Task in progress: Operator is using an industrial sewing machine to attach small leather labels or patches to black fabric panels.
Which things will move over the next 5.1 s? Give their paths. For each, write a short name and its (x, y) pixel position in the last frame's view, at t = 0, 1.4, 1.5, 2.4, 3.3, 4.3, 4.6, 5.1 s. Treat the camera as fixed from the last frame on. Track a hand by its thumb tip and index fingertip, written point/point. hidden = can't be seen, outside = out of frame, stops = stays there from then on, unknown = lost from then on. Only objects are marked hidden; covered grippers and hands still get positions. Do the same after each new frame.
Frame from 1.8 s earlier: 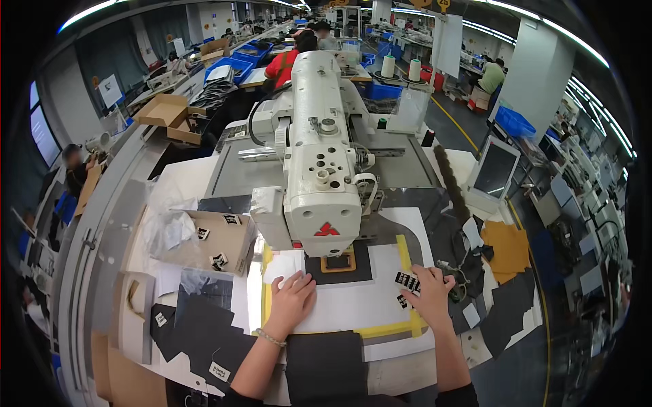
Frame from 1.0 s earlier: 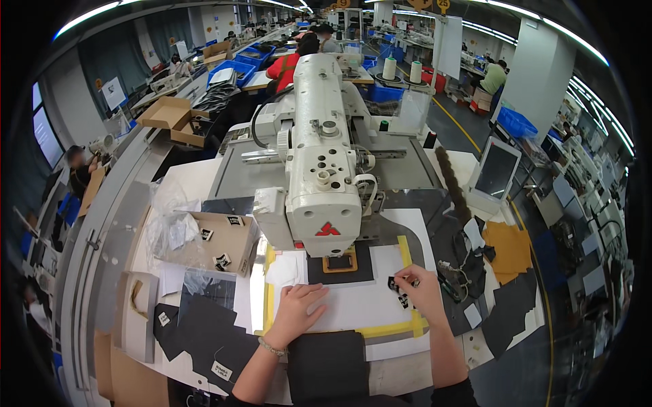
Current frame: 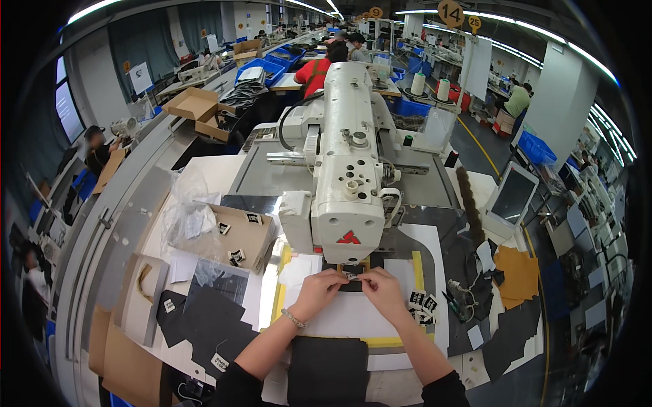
left hand: (341, 284)/(346, 281) (354, 299)/(353, 280) (354, 300)/(353, 280) (355, 304)/(353, 286) (346, 292)/(335, 264) (330, 280)/(333, 263) stops
right hand: (362, 283)/(361, 276) (360, 283)/(358, 276) (360, 284)/(358, 278) (360, 285)/(357, 273) (353, 288)/(348, 276) (362, 285)/(354, 276) stops

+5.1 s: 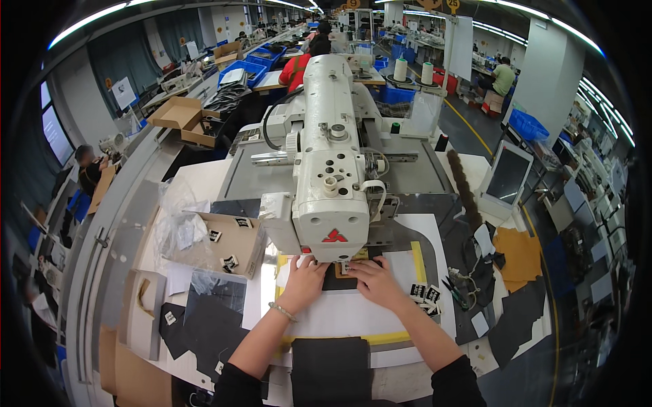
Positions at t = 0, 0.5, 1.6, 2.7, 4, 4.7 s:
small black-and-white printed label: (345, 268) hidden (332, 268) (343, 266) hidden (337, 262)
left hand: (321, 275)/(327, 260) (317, 267)/(318, 260) (302, 278)/(309, 258) (325, 285)/(334, 272) (320, 272)/(330, 264) (309, 285)/(318, 280)
right hand: (359, 282)/(350, 273) (357, 273)/(349, 263) (345, 307)/(344, 291) (346, 290)/(346, 281) (348, 283)/(347, 280) (372, 304)/(366, 293)

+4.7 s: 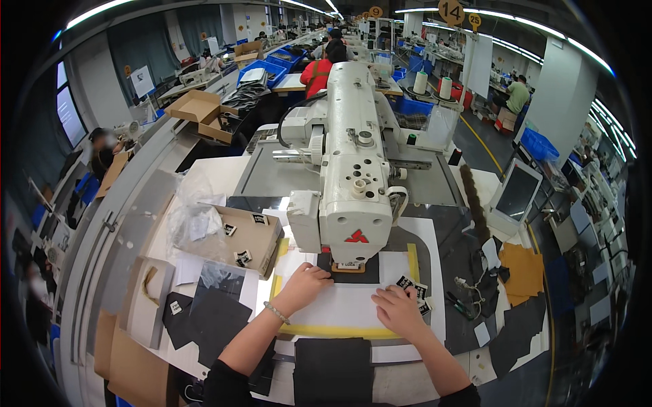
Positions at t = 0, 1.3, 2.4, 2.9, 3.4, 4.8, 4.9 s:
small black-and-white printed label: (349, 266) (362, 270) (346, 339) (332, 329) (341, 337) (299, 323) (263, 336)
black fabric panel: (349, 274) (353, 274) (333, 334) (329, 327) (331, 333) (292, 322) (257, 327)
green-handled thread snips: (459, 306) (459, 306) (462, 293) (474, 294) (479, 293) (413, 287) (422, 286)
left hand: (320, 286)/(329, 282) (348, 297)/(353, 296) (347, 369)/(359, 363) (331, 349)/(327, 346) (342, 366)/(350, 358) (278, 332)/(274, 326) (244, 341)/(238, 335)
right hand: (380, 309)/(376, 297) (369, 297)/(374, 288) (449, 302)/(455, 296) (473, 296)/(474, 298) (489, 288)/(479, 277) (412, 291)/(412, 277) (422, 290)/(423, 276)

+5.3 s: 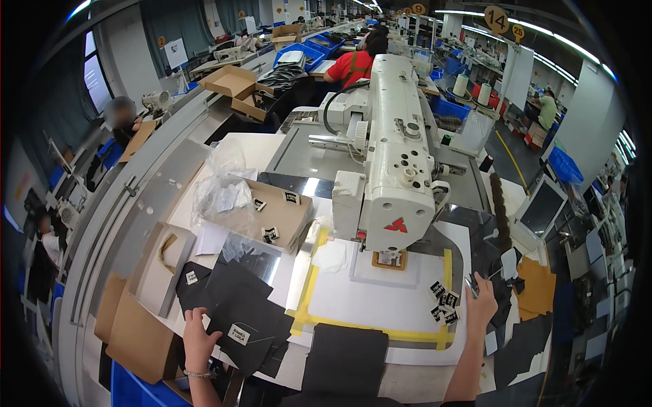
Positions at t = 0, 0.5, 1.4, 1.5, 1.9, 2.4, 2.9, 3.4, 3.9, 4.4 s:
green-handled thread snips: (473, 287) (476, 300) stops
small thin white backing piece: hidden (328, 255) (339, 259) (345, 282) (366, 325) (368, 327) (334, 299) (341, 266) (385, 288) (384, 279)
left hand: (219, 334)/(207, 311) (309, 269)/(319, 256) (338, 268)/(340, 261) (348, 286)/(351, 278) (356, 326)/(361, 321) (354, 332)/(367, 326) (336, 299)/(337, 296) (335, 272)/(337, 264) (374, 297)/(377, 293) (373, 292)/(382, 279)
right hand: (468, 290)/(475, 276) (470, 298)/(478, 288) (429, 315)/(431, 310) (403, 322)/(403, 316) (367, 329)/(366, 328) (369, 330)/(372, 332) (374, 330)/(378, 318) (388, 320)/(395, 304) (392, 294)/(393, 285) (383, 301)/(389, 283)

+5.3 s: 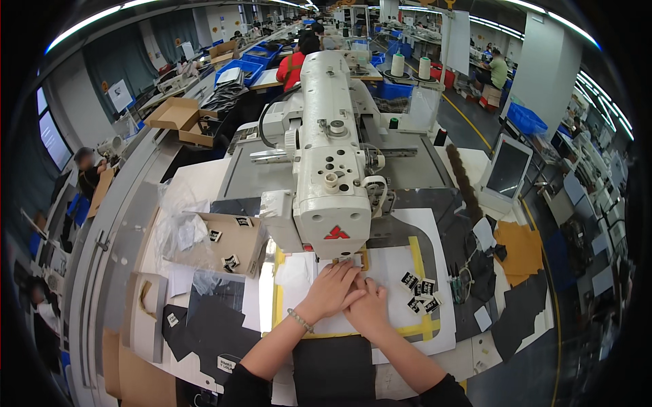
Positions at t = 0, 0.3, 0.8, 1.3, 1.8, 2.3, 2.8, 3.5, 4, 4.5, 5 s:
left hand: (362, 292)/(357, 269) (364, 290)/(357, 267) (344, 303)/(348, 286) (342, 302)/(347, 283) (342, 302)/(345, 283) (357, 289)/(356, 268) (358, 282)/(358, 265) (356, 352)/(363, 333) (356, 355)/(361, 337) (354, 353)/(360, 339) (352, 351)/(356, 344)
right hand: (343, 301)/(347, 282) (338, 302)/(344, 281) (349, 300)/(357, 277) (348, 296)/(357, 274) (347, 297)/(355, 274) (351, 299)/(355, 278) (351, 301)/(356, 280) (376, 354)/(372, 344) (373, 359)/(371, 346) stops

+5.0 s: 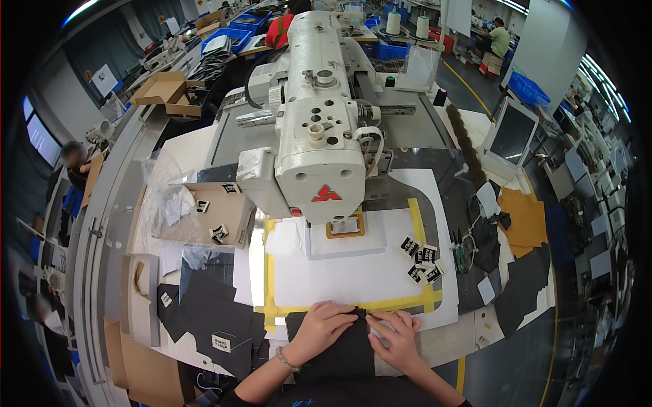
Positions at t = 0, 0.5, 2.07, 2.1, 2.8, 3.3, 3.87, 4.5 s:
black fabric panel: (330, 346) (331, 346) (398, 267) (398, 266) (400, 261) (392, 252) (361, 232) (343, 234)
left hand: (350, 324)/(354, 317) (349, 324)/(350, 317) (356, 263)/(359, 226) (356, 263)/(359, 226) (355, 278)/(362, 275) (345, 270)/(355, 264) (328, 263)/(336, 255) (319, 254)/(322, 243)
right hand: (369, 337)/(368, 319) (365, 343)/(361, 327) (404, 290)/(424, 252) (404, 290)/(424, 252) (407, 288)/(426, 247) (400, 278)/(417, 235) (375, 255)/(390, 211) (368, 256)/(363, 242)

